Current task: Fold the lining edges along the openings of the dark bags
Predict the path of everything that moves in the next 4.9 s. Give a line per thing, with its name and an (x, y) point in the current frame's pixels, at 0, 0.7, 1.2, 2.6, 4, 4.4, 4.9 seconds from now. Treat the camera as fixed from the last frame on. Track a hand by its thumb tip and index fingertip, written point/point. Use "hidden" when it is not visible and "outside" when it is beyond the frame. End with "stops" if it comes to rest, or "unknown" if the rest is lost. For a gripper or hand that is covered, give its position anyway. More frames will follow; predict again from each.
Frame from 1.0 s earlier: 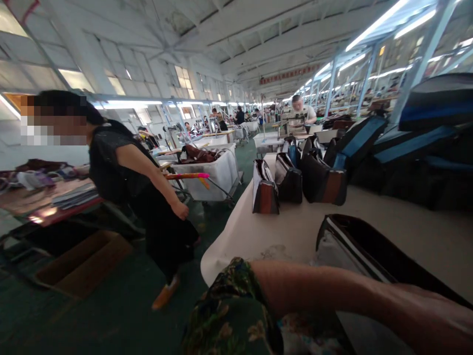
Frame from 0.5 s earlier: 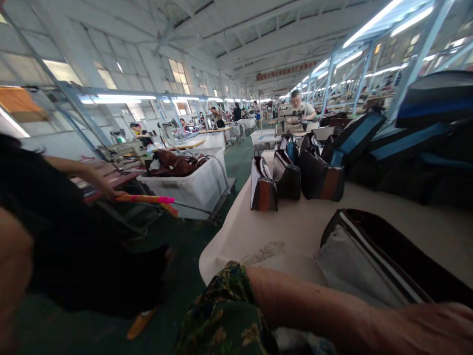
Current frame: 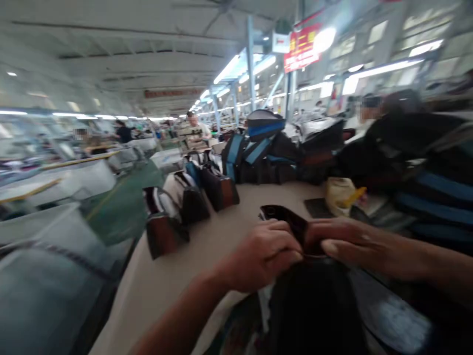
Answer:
dark bag with brown lining and silver side: (303, 276) (300, 268) (307, 272) (306, 278) (314, 271) (319, 271) (318, 269)
left hand: (307, 259)/(304, 265) (302, 295)/(299, 293) (293, 292)/(291, 293) (299, 294)/(287, 296) (309, 283)/(307, 301) (309, 285)/(307, 301) (314, 285)/(305, 299)
right hand: (325, 260)/(322, 273) (330, 303)/(316, 275) (342, 312)/(319, 283) (316, 291)/(318, 284) (338, 293)/(327, 278) (345, 294)/(338, 277) (344, 288)/(336, 282)

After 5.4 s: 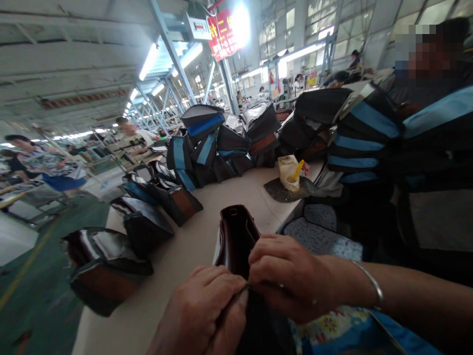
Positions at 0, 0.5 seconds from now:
left hand: (240, 296)/(251, 303) (243, 304)/(241, 323)
right hand: (264, 289)/(258, 293) (270, 309)/(257, 308)

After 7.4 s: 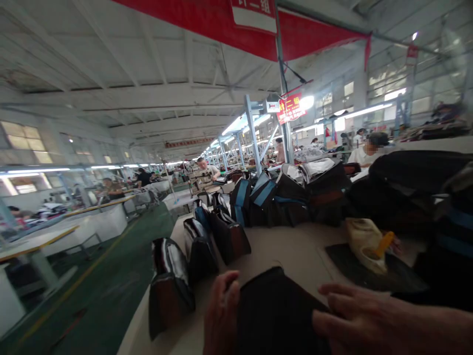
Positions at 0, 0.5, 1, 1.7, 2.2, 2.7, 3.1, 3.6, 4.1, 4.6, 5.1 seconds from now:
dark bag with blue stripe: (277, 316) (278, 342) (326, 305) (355, 348) outside outside outside outside outside outside outside
left hand: (237, 288)/(239, 279) outside (385, 354)/(344, 324) outside outside outside outside (340, 344)/outside outside outside outside

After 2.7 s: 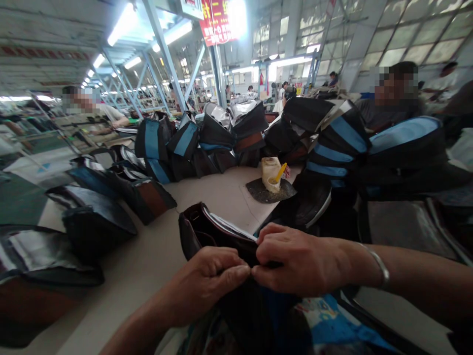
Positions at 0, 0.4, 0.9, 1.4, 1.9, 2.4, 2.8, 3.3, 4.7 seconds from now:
dark bag with blue stripe: (240, 271) (247, 269) (245, 288) (216, 329) (227, 323) (230, 321) (231, 318) (231, 321) (235, 326)
left hand: (250, 267)/(239, 291) (254, 276)/(250, 290) (216, 270)/(219, 279) (214, 354)/(213, 326) (232, 337)/outside (230, 334)/outside (221, 333)/outside (225, 330)/outside (200, 344)/outside
right hand: (261, 284)/(265, 282) (272, 263)/(274, 269) (244, 271)/(248, 269) outside/(223, 321) outside/(233, 322) outside/(235, 315) (238, 336)/(235, 317) (242, 320)/(238, 321) (256, 331)/(257, 334)

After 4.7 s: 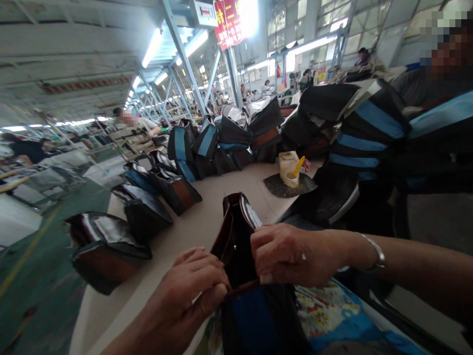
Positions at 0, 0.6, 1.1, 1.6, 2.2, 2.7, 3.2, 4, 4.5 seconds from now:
dark bag with blue stripe: (248, 281) (243, 260) (253, 242) (180, 211) (241, 236) (257, 232) (256, 238) (258, 239) (259, 242)
left hand: (222, 289)/(227, 301) (231, 292)/(229, 290) (290, 263)/(275, 274) unknown
right hand: (263, 283)/(265, 288) (262, 307)/(277, 296) (233, 191)/(245, 212) (203, 186)/(192, 190) (267, 221)/(261, 230) (297, 229)/(280, 230) (277, 261)/(280, 249) (284, 246)/(287, 248) (289, 258)/(291, 263)

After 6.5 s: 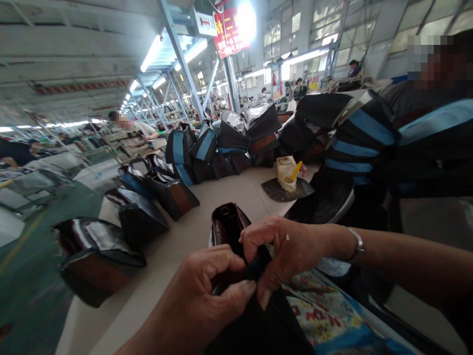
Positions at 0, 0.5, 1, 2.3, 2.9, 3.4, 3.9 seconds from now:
dark bag with blue stripe: (244, 286) (252, 279) (257, 274) (258, 278) (255, 278) (262, 251) (290, 246)
left hand: (249, 281)/(248, 293) (249, 274)/(252, 285) (252, 272)/(249, 284) (261, 277)/(251, 300) (234, 266)/(251, 279) unknown
right hand: (265, 312)/(258, 272) (270, 293)/(262, 262) (265, 278)/(263, 260) (284, 261)/(261, 255) (264, 260)/(273, 271) (266, 266)/(272, 260) (332, 268)/(320, 268)

